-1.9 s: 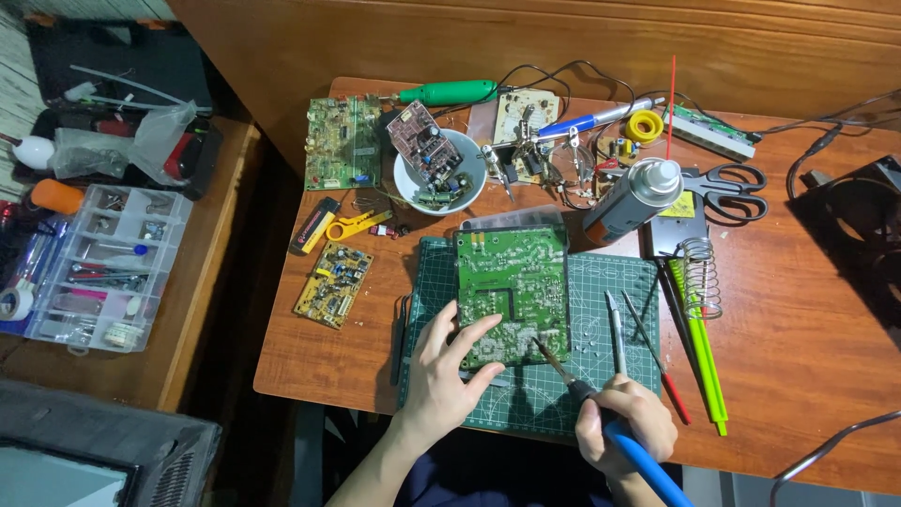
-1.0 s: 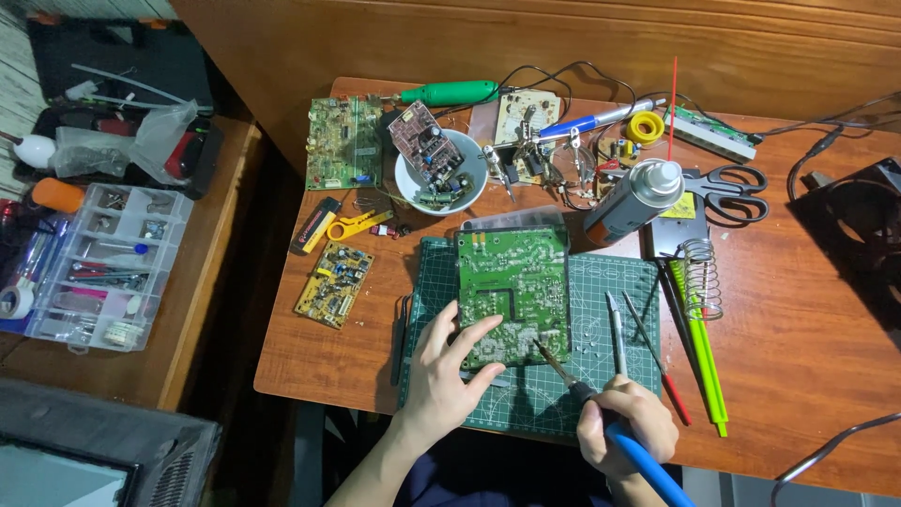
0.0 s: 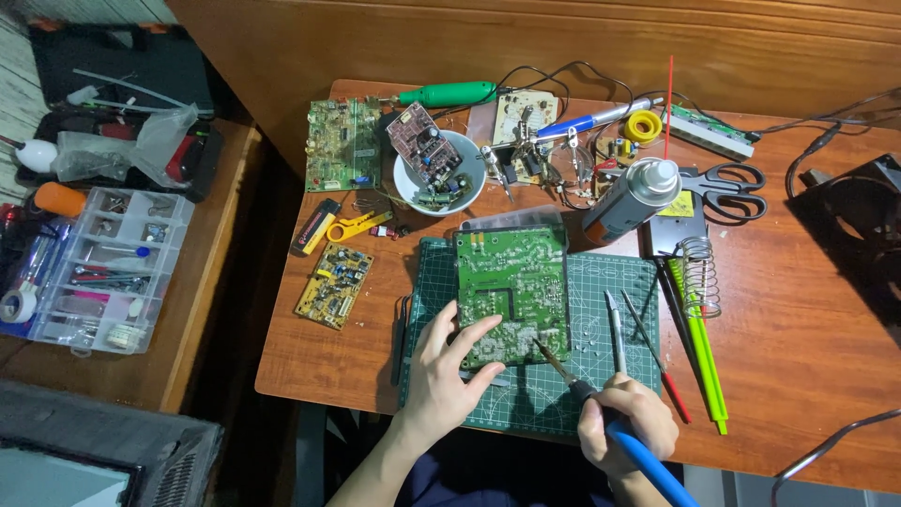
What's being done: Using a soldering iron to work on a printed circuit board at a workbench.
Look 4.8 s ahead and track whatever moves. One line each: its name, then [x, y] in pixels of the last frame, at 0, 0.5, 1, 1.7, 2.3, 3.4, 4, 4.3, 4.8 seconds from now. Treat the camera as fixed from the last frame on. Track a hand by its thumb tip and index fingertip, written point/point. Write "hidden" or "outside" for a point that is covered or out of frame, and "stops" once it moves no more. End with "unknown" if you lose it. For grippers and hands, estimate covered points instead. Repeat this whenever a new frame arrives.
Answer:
blue-handled soldering iron: [607, 418] [609, 419] [614, 420] [601, 423] [591, 429] [602, 434] stops
right hand: [591, 399]/[592, 400] [599, 401]/[599, 402] [606, 401]/[607, 400] [591, 405]/[593, 406] [575, 404]/[576, 411] [594, 409]/[594, 419] stops

